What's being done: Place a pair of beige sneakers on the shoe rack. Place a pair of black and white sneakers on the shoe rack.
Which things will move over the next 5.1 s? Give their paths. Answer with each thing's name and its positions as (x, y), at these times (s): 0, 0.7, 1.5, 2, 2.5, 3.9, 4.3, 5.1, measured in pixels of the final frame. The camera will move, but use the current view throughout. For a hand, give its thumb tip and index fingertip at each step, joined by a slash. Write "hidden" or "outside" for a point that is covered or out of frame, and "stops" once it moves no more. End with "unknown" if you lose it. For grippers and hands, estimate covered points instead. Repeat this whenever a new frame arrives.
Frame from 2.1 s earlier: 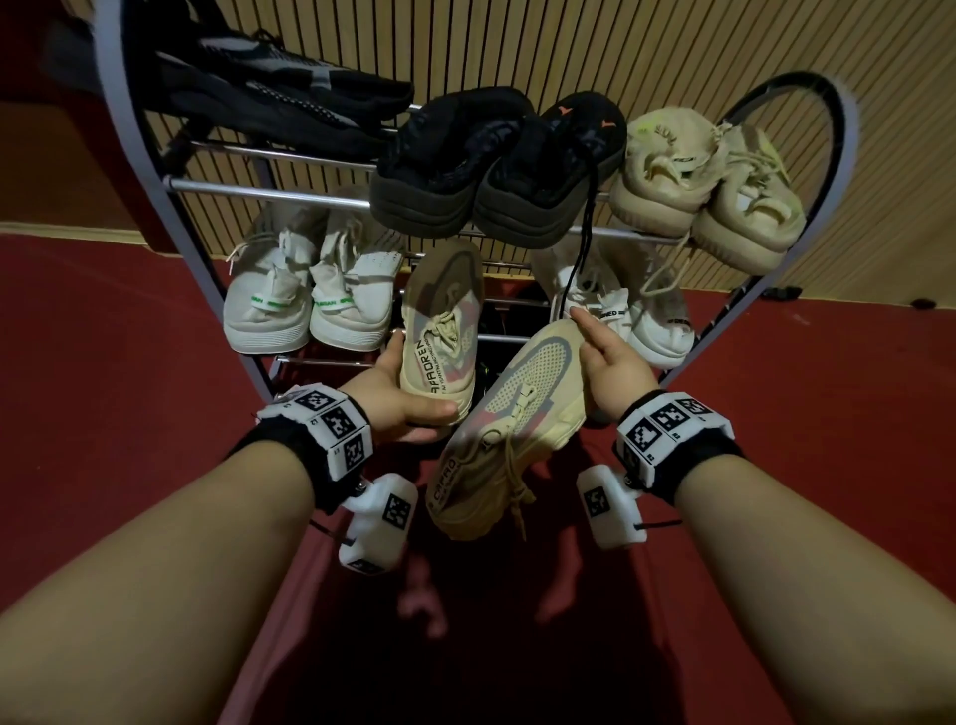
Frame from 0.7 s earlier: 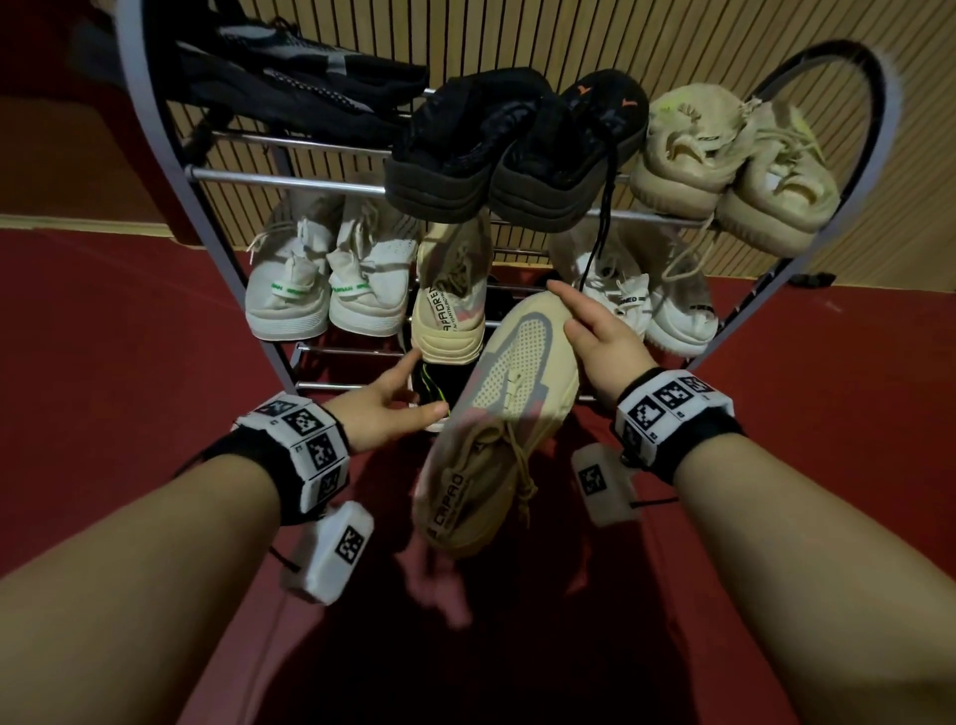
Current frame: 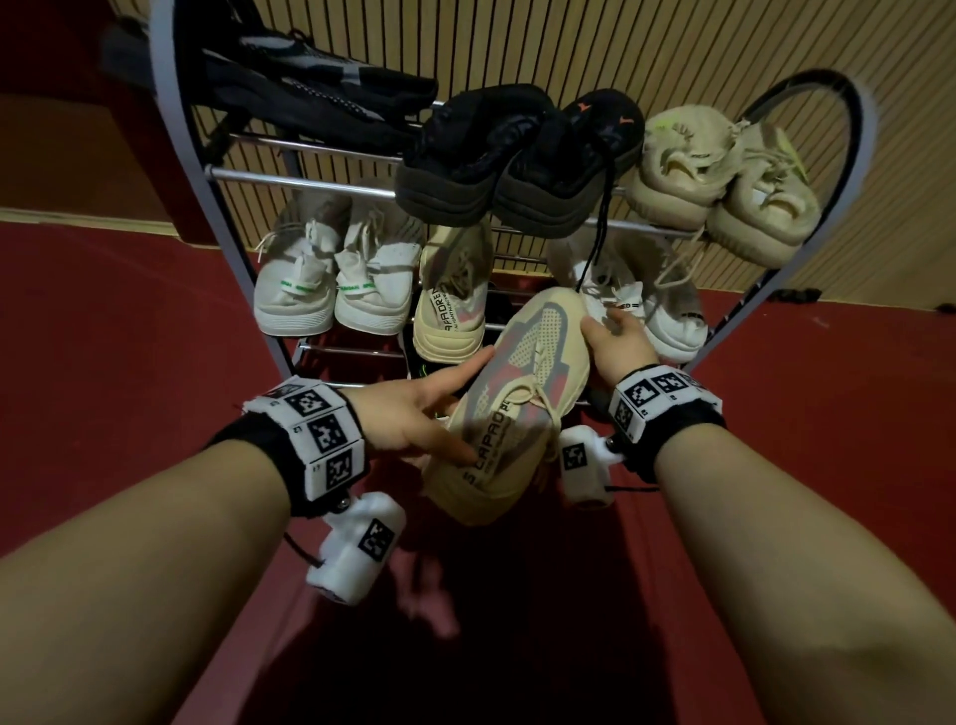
beige sneaker with pink and grey panels: (512, 404) (533, 334) (533, 321) (531, 311) stops
left hand: (476, 466)/(504, 352) (536, 374)/(499, 304) (514, 363)/(504, 324) (509, 351)/(509, 326) (499, 339)/(498, 322) (452, 279)/(457, 258) (508, 170)/(510, 148) outside
right hand: (584, 310)/(606, 306) (550, 382)/(567, 333) (517, 387)/(561, 324) (525, 379)/(563, 318) (522, 371)/(560, 314) (537, 316)/(569, 266) (590, 246)/(615, 179) (627, 12)/outside

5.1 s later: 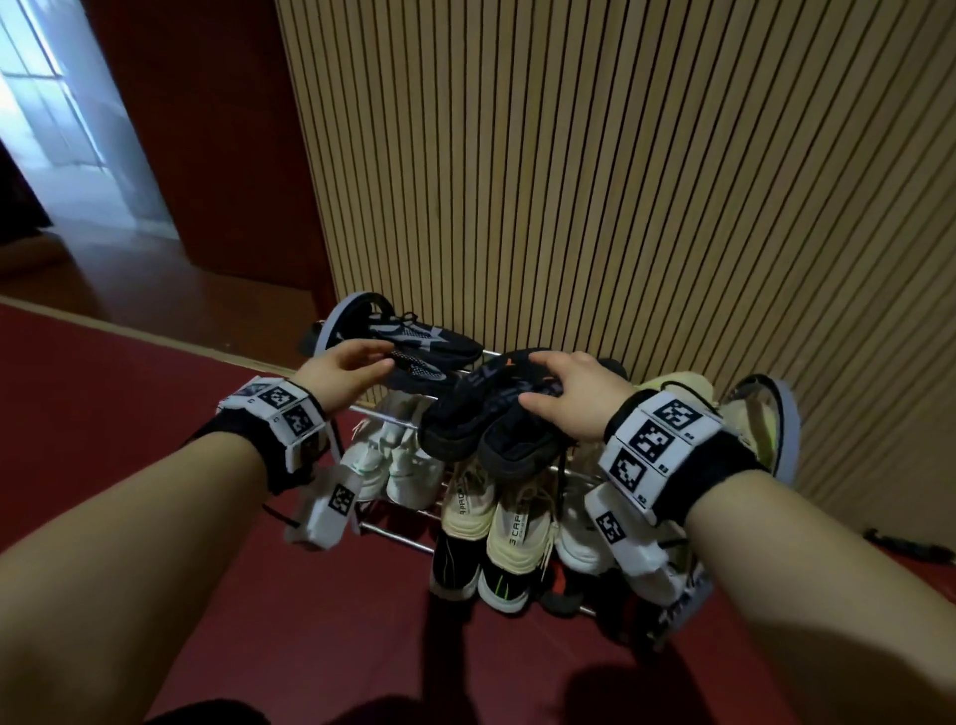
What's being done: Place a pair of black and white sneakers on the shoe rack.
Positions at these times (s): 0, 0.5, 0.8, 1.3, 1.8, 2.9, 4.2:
black and white mesh sneaker: (406, 371) (406, 371) (383, 359) (391, 372) (388, 375) (409, 365) (419, 290)
left hand: (393, 358)/(396, 343) (310, 300)/(312, 298) (326, 303)/(331, 308) (332, 334)/(333, 342) (314, 352)/(321, 358) (306, 351)/(309, 357) (369, 291)/(383, 267)
right hand: (517, 390)/(529, 348) (413, 342)/(433, 323) (385, 340)/(415, 331) (406, 360)/(437, 361) (416, 356)/(449, 361) (462, 364)/(453, 349) (470, 223)/(489, 211)

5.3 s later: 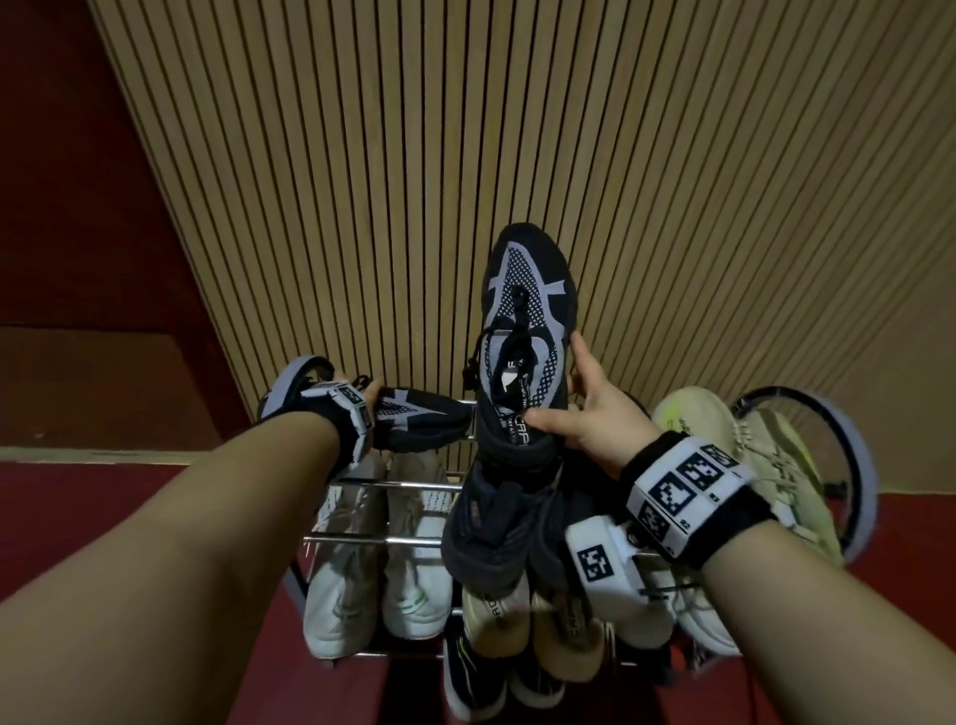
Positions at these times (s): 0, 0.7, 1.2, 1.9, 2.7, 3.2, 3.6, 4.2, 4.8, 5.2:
black and white mesh sneaker: (524, 341) (554, 347) (571, 381) (556, 376) (425, 405) (470, 462) (416, 484) (413, 500) (415, 484) (418, 481)
black and white mesh sneaker: (396, 419) (454, 406) (462, 472) (434, 452) (311, 487) (309, 473) (309, 477) (320, 481) (327, 468) (326, 461)
left hand: (356, 460)/(377, 371) (482, 423)/(443, 386) (425, 510)/(428, 413) (424, 525)/(396, 420) (331, 568)/(319, 463) (338, 568)/(347, 481) (333, 558)/(334, 451) (379, 615)/(396, 483) (388, 562)/(372, 476) (374, 577)/(368, 478)
right hand: (525, 417)/(570, 331) (567, 419)/(604, 333) (577, 442)/(610, 363) (549, 437)/(597, 369) (405, 469)/(461, 394) (435, 518)/(500, 453) (407, 504)/(453, 457) (388, 635)/(417, 509) (407, 578)/(423, 485) (413, 574)/(409, 505)

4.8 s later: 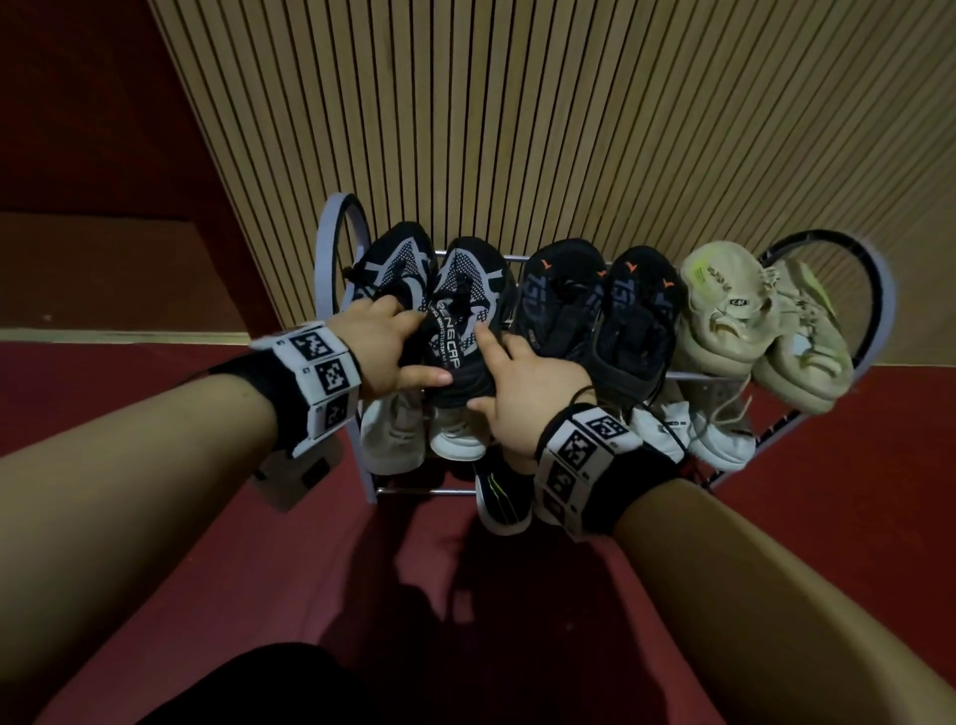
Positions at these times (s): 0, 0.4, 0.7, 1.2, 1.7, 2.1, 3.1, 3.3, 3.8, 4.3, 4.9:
black and white mesh sneaker: (463, 318) (466, 316) (470, 290) (466, 292) (469, 299) (470, 295) (488, 281) stops
black and white mesh sneaker: (388, 287) (385, 282) (390, 283) (385, 281) (387, 287) (390, 287) (423, 278) stops
black shoe with orange marks: (557, 303) (557, 303) (557, 303) (557, 303) (557, 303) (557, 303) (557, 303) (585, 307) (581, 310) (580, 296) (587, 307)
black shoe with orange marks: (635, 324) (635, 324) (635, 324) (635, 324) (635, 324) (635, 324) (635, 324) (665, 319) (653, 307) (648, 296) (661, 285)
left hand: (451, 375)/(421, 310) (436, 391)/(418, 313) (437, 374)/(433, 279) (414, 391)/(416, 268) (417, 393)/(415, 278) (416, 388)/(415, 285) (536, 341)/(517, 246) (575, 406)/(578, 288) (564, 420)/(594, 307) (618, 411)/(610, 304) (540, 386)/(539, 276)
right hand: (468, 390)/(478, 310) (473, 385)/(465, 329) (499, 337)/(481, 301) (441, 367)/(462, 300) (446, 382)/(459, 330) (434, 378)/(439, 291) (595, 361)/(612, 285) (623, 413)/(633, 312) (613, 397)/(606, 327) (647, 386)/(615, 336) (595, 396)/(594, 290)

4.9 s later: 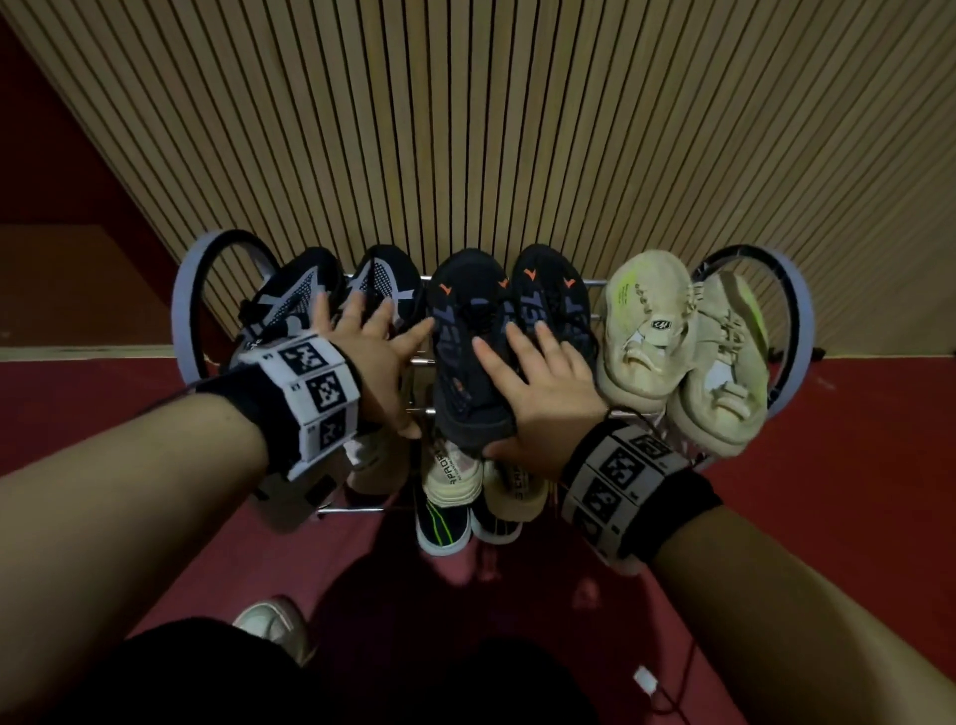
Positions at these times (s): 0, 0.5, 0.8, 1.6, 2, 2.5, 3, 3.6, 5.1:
black and white mesh sneaker: (378, 314) (376, 329) (378, 329) (375, 336) (371, 288) stops
black shoe with orange marks: (551, 321) (552, 320) (555, 320) (555, 320) (555, 320) (555, 320) (555, 320) (555, 320) (543, 345)
left hand: (422, 433)/(430, 310) (371, 435)/(381, 346) (392, 426)/(389, 335) (388, 389)/(353, 319) (482, 358)/(462, 279) (644, 419)/(634, 370) (618, 397)/(632, 365) (655, 409)/(660, 376) (515, 356)/(486, 291)
right hand: (477, 444)/(477, 329) (452, 440)/(448, 356) (452, 439)/(447, 357) (460, 440)/(470, 339) (548, 415)/(567, 322) (674, 440)/(713, 369) (665, 415)/(750, 350) (698, 455)/(762, 366) (554, 309)/(578, 294)

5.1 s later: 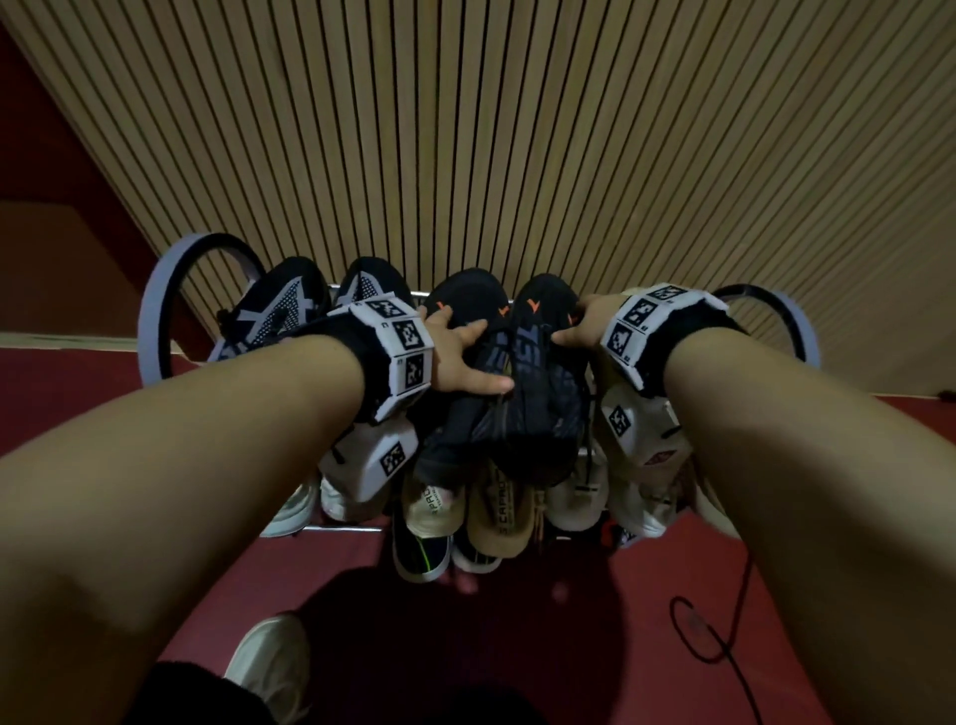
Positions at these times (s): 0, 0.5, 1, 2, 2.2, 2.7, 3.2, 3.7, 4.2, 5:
black shoe with orange marks: (460, 374) (461, 371) (451, 370) (490, 349) (490, 349) (490, 349) (490, 349) (490, 349) (490, 349) (460, 387)
black shoe with orange marks: (541, 377) (542, 369) (540, 367) (581, 348) (581, 348) (581, 348) (581, 348) (581, 348) (560, 384) (540, 381)
cream sneaker with lime green patch: hidden hidden (628, 400) (646, 371) (642, 372) (643, 363) (646, 369) (639, 375) (636, 364) (635, 337)
left hand: (511, 389)/(484, 315) (519, 389)/(520, 305) (492, 366)/(485, 305) (647, 495)/(694, 380) (654, 500)/(697, 380) (657, 485)/(679, 398) (648, 473)/(673, 378) (605, 420)/(622, 326) (571, 458)/(586, 353) (484, 387)/(471, 289)
right hand: (554, 338)/(579, 322) (550, 348)/(574, 292) (541, 345)/(549, 287) (685, 475)/(757, 413) (697, 476)/(761, 411) (699, 471)/(703, 405) (699, 479)/(709, 420) (643, 481)/(668, 374) (597, 455)/(615, 369) (584, 376)/(590, 332)

